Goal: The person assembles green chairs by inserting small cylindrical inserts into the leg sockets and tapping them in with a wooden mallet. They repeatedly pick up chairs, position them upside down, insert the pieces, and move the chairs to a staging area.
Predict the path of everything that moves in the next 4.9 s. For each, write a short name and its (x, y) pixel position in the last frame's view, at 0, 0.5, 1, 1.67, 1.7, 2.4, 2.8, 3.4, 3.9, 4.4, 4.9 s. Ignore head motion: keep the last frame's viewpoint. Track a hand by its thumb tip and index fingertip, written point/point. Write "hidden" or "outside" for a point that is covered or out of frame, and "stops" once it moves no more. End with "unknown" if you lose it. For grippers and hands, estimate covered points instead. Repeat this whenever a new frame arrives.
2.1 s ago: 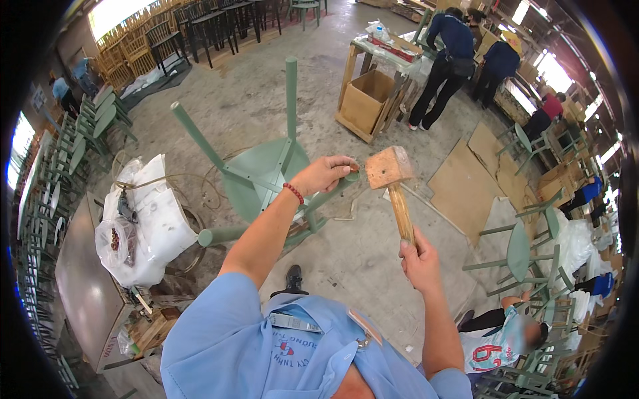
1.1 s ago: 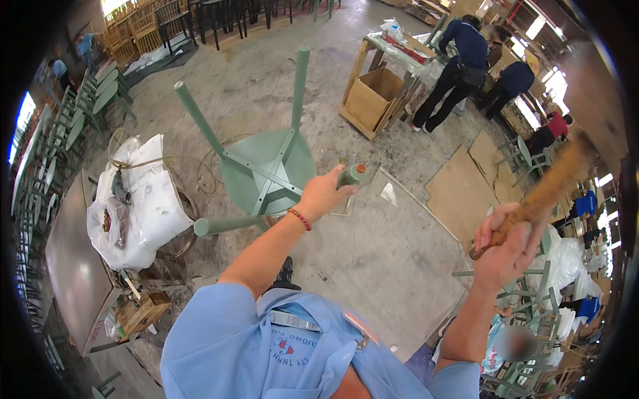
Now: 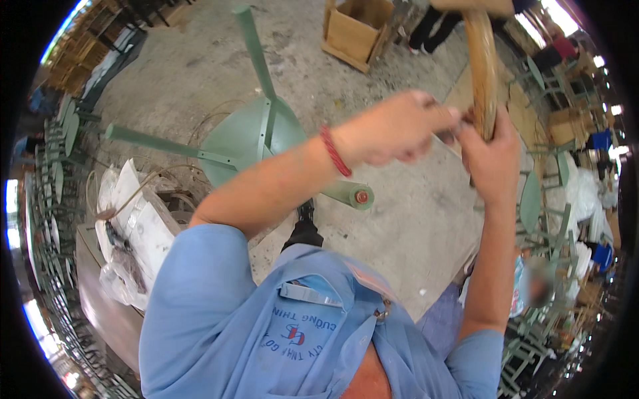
wooden mallet: (479, 40) (328, 15) outside outside outside outside (273, 23) (106, 130) (103, 122) (112, 122) (100, 129)
small brown leg insert: hidden (325, 57) (235, 5) (240, 10) stops
small brown leg insert: hidden hidden hidden hidden hidden hidden hidden (178, 212) (102, 130) (108, 126) (109, 127)
left hand: (459, 111)/(448, 126) (319, 53)/(331, 64) (234, 7)/(243, 7) (241, 13)/(248, 11) (242, 14)/(248, 11) (239, 28)/(232, 29) (328, 73)/(344, 72) (181, 176)/(203, 185) (106, 126)/(112, 119) (114, 124)/(122, 114) (116, 123)/(123, 111)
right hand: (462, 124)/(468, 111) (355, 63)/(361, 44) (321, 25)/(320, 21) (294, 3)/outside outside (363, 28)/(363, 32) (338, 109)/(336, 89) (185, 185)/(180, 158) (127, 165)/(145, 157) (137, 159)/(146, 158) (117, 141)/(120, 118)

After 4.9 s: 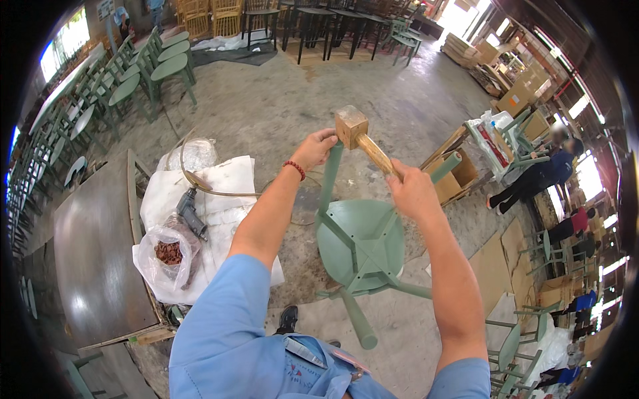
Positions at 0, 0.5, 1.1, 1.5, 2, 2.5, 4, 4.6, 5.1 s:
wooden mallet: (363, 142) (383, 161) (423, 326) (412, 355) (437, 379) (423, 369) (410, 373) (221, 234) (223, 236)
small brown leg insert: hidden hidden hidden hidden outside (377, 330) (372, 331) stops
left hand: (337, 138)/(342, 134) (347, 167)/(337, 155) (323, 312)/(325, 311) (387, 375)/(390, 374) outside/(387, 397) (375, 328)/(381, 319) (357, 327)/(354, 307) (237, 248)/(238, 251) (314, 338)/(310, 336)
right hand: (390, 177)/(393, 160) (404, 195)/(403, 180) (393, 356)/(397, 354) (386, 384)/(392, 377) outside (396, 397)/(396, 386) (409, 396)/(413, 386) (303, 352)/(306, 335) outside

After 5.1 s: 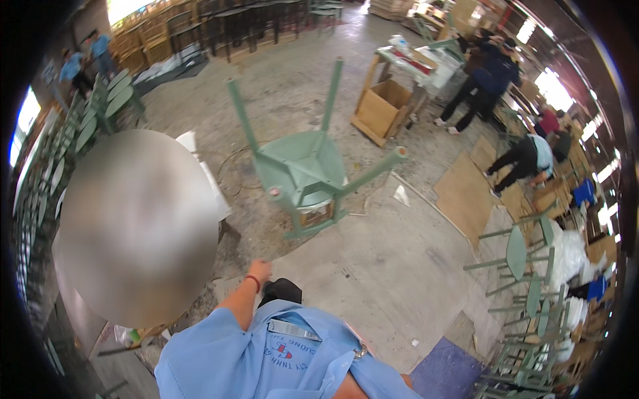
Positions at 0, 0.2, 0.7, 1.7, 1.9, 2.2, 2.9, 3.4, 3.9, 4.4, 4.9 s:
green wooden chair: (302, 172) (302, 172) (301, 171) (470, 184) (464, 198) hidden hidden hidden hidden hidden hidden
left hand: (273, 260)/(272, 261) (344, 225)/(332, 209) (371, 178)/(364, 172) (440, 160)/(437, 162) (376, 218)/(370, 217) (343, 355)/(343, 357) outside outside outside outside outside
right hand: (394, 368)/(392, 370) (389, 329)/(387, 329) (412, 323)/(413, 322) (488, 164)/(484, 154) (460, 191)/(459, 181) (424, 175)/(417, 171) (252, 323)/(256, 318) (148, 371)/(152, 368) (122, 388)/(124, 383) unknown

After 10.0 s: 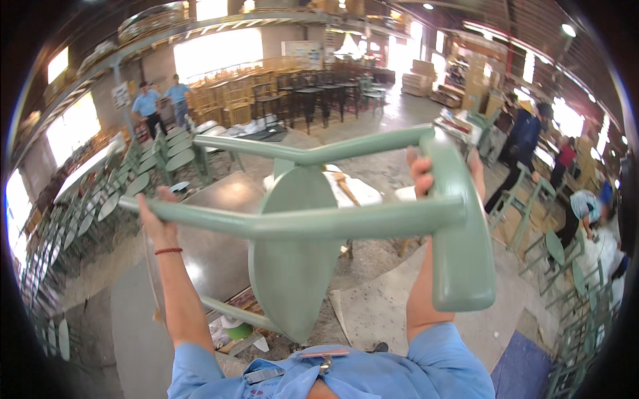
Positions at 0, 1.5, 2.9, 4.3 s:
green wooden chair: (295, 244) (419, 192) stops
small paintbrush: hidden hidden (386, 212) (438, 192)
left hand: (146, 194)/(159, 188) (442, 178)/(439, 175) (394, 214)/(396, 216) (440, 184)/(434, 177)
right hand: (475, 152)/(433, 141) (470, 269)/(468, 274) (413, 196)/(406, 200) (452, 172)/(447, 166)

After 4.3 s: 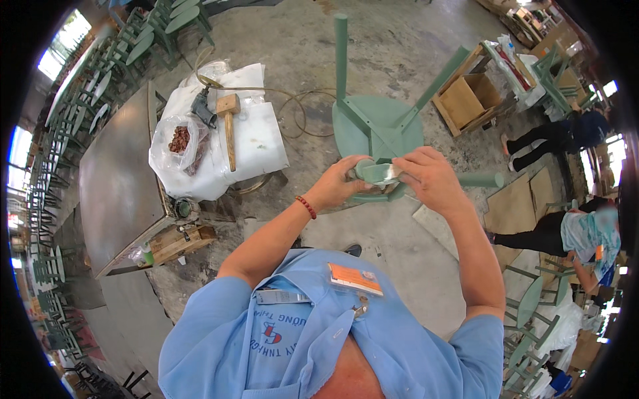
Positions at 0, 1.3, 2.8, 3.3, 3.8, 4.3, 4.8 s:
small paintbrush: (387, 173) (379, 183) (501, 189) (525, 145) (469, 52) (473, 56) (476, 51)
left hand: (370, 187)/(370, 161) (364, 182)/(363, 157) (336, 175)/(331, 156) (327, 159)/(333, 167) (334, 164)/(349, 177) stops
right hand: (408, 181)/(400, 164) (388, 194)/(395, 179) (501, 201)/(504, 194) (522, 149)/(524, 144) (473, 56)/(473, 56) (474, 58)/(474, 58) (475, 51)/(476, 54)

